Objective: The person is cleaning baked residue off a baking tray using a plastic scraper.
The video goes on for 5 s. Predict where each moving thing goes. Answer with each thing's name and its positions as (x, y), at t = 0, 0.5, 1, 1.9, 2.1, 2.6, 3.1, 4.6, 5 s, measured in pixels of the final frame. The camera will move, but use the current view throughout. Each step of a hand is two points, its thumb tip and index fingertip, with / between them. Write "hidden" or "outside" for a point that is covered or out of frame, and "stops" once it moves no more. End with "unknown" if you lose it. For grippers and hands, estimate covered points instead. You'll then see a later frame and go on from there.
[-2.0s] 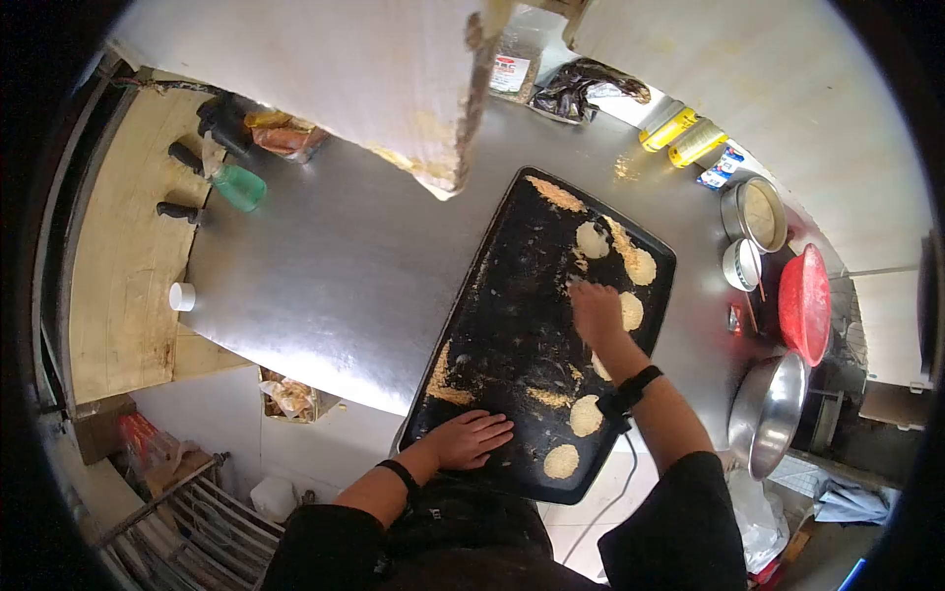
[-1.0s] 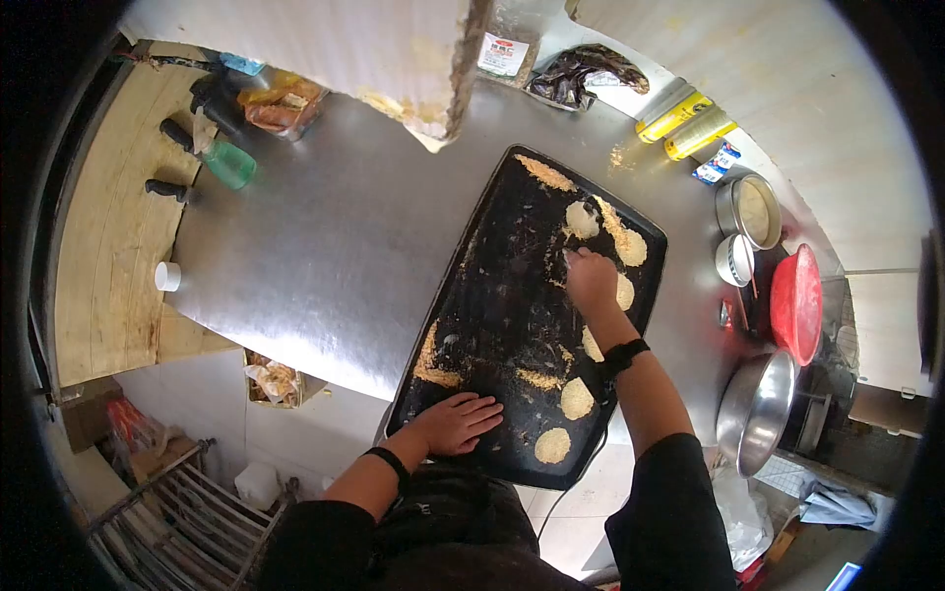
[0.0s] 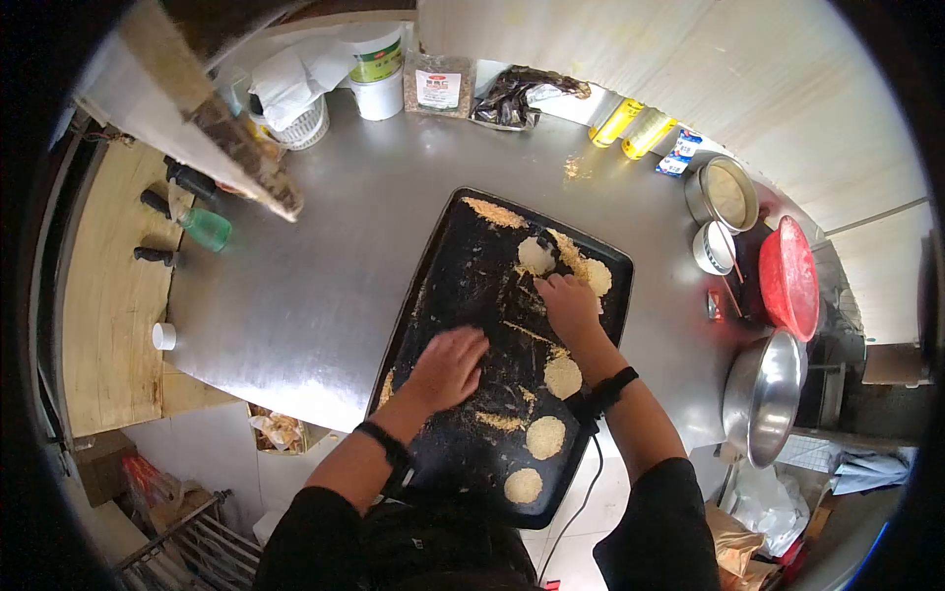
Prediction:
white plastic scraper: (546, 282) (543, 269) (539, 256) (534, 250) (537, 255) (546, 268) (555, 281) (533, 277) (528, 279)
left hand: (477, 376)/(485, 348) (475, 350)/(475, 314) stops
right hand: (550, 296)/(544, 285) (542, 246)/(540, 239) (545, 263)/(544, 257) (541, 253)/(543, 249) (540, 273)/(540, 267) (533, 270)/(533, 264) (514, 277)/(516, 272) (494, 267)/(496, 264) (489, 267)/(491, 259)

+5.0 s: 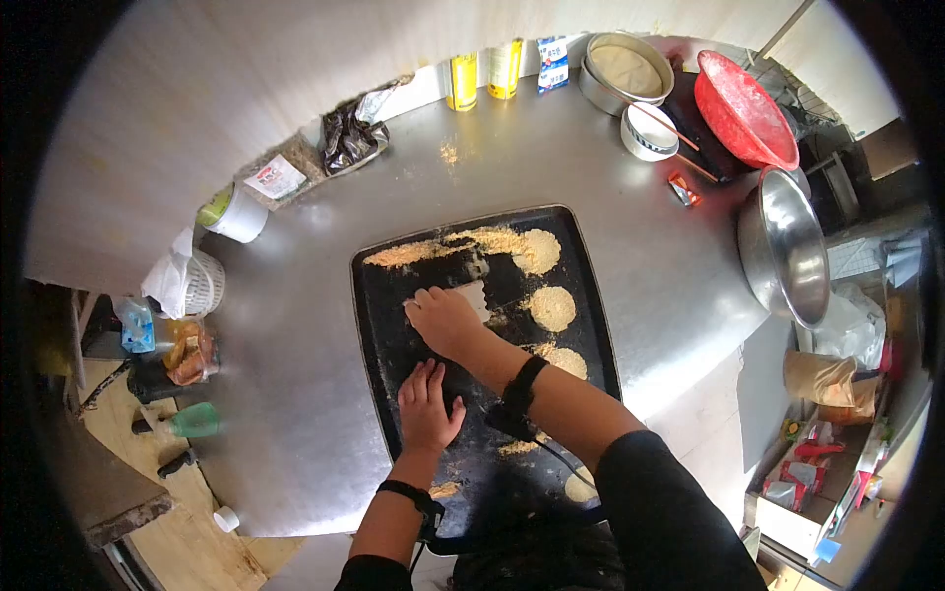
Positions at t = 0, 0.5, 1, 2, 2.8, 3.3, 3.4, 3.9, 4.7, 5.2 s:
white plastic scraper: (464, 301) (462, 277) (471, 304) (491, 326) (521, 364) (571, 361) (570, 355) (562, 333) (545, 295) (534, 279)
right hand: (419, 315)/(417, 306) (409, 286)/(413, 280) (422, 301)/(423, 293) (435, 319)/(439, 314) (502, 393)/(491, 378) (546, 384)/(537, 366) (546, 378)/(538, 360) (531, 343)/(535, 333) (508, 307)/(509, 295) (492, 287)/(496, 275)

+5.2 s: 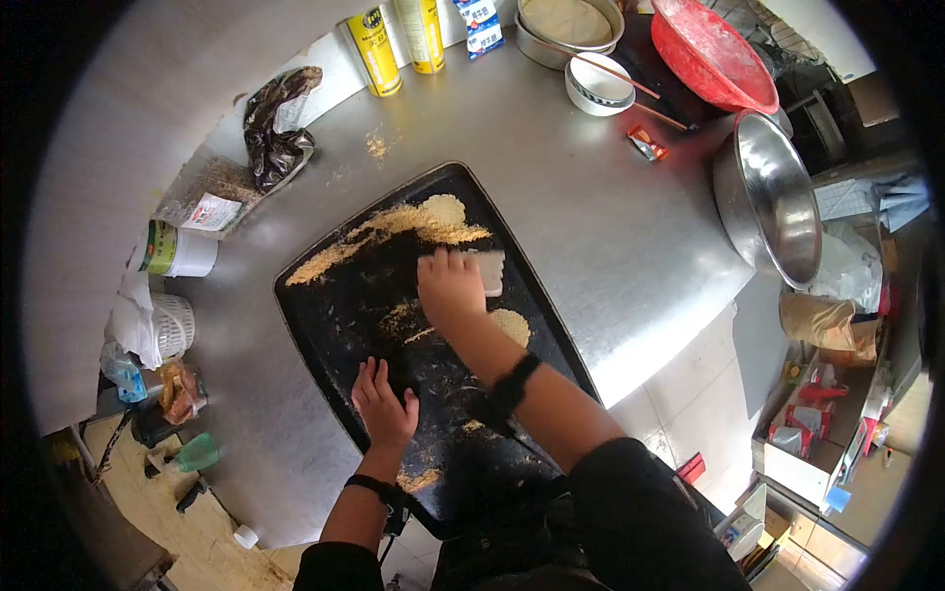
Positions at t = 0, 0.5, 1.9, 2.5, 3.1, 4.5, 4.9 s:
white plastic scraper: (472, 272) (476, 294) (472, 308) (462, 238) (446, 231) (453, 227) (473, 221)
right hand: (428, 288)/(432, 274) (438, 306)/(440, 291) (445, 319)/(441, 307) (417, 252)/(421, 250) (396, 220)/(407, 212) (407, 210)/(418, 199) (420, 204)/(428, 197)

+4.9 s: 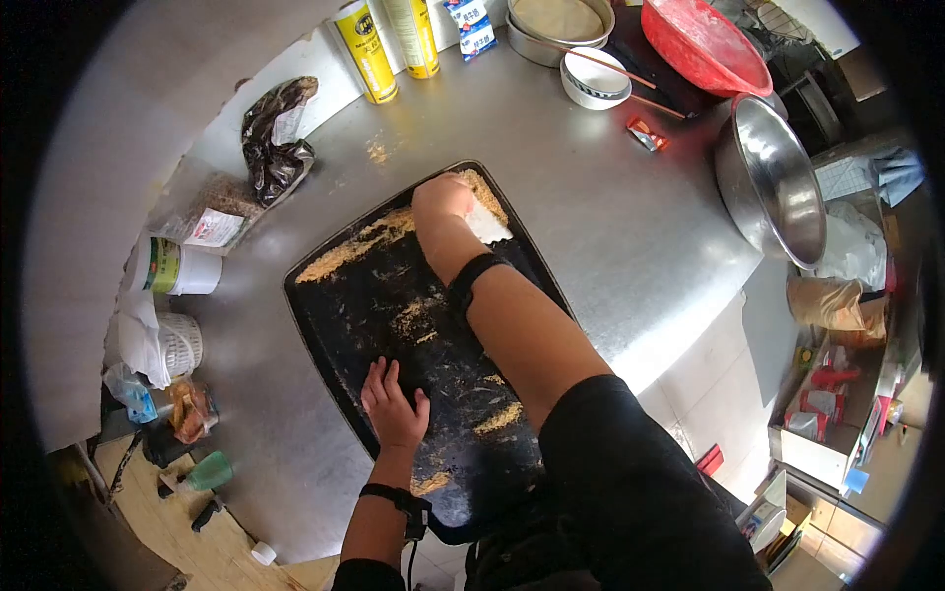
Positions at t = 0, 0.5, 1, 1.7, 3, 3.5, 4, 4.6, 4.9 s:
white plastic scraper: (481, 222) (473, 244) (502, 254) (488, 238) (475, 264) (433, 278) (539, 376) (522, 355) (526, 310)
right hand: (426, 207)/(434, 200) (417, 233)/(421, 228) (449, 249)/(451, 244) (435, 222)/(440, 217) (422, 248)/(425, 246) (449, 284)/(439, 274) (525, 401)/(512, 376) (488, 355)/(497, 342) (481, 299)/(490, 291)

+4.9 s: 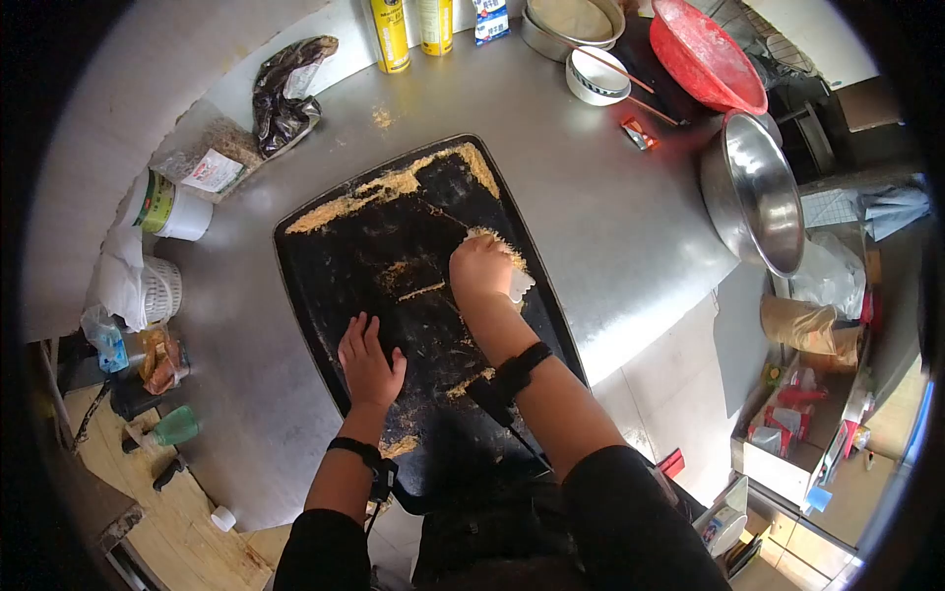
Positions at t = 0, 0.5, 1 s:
white plastic scraper: (509, 278) (493, 295) (490, 288)
right hand: (467, 263)/(476, 257) (461, 298)/(468, 287) (462, 289)/(463, 279)

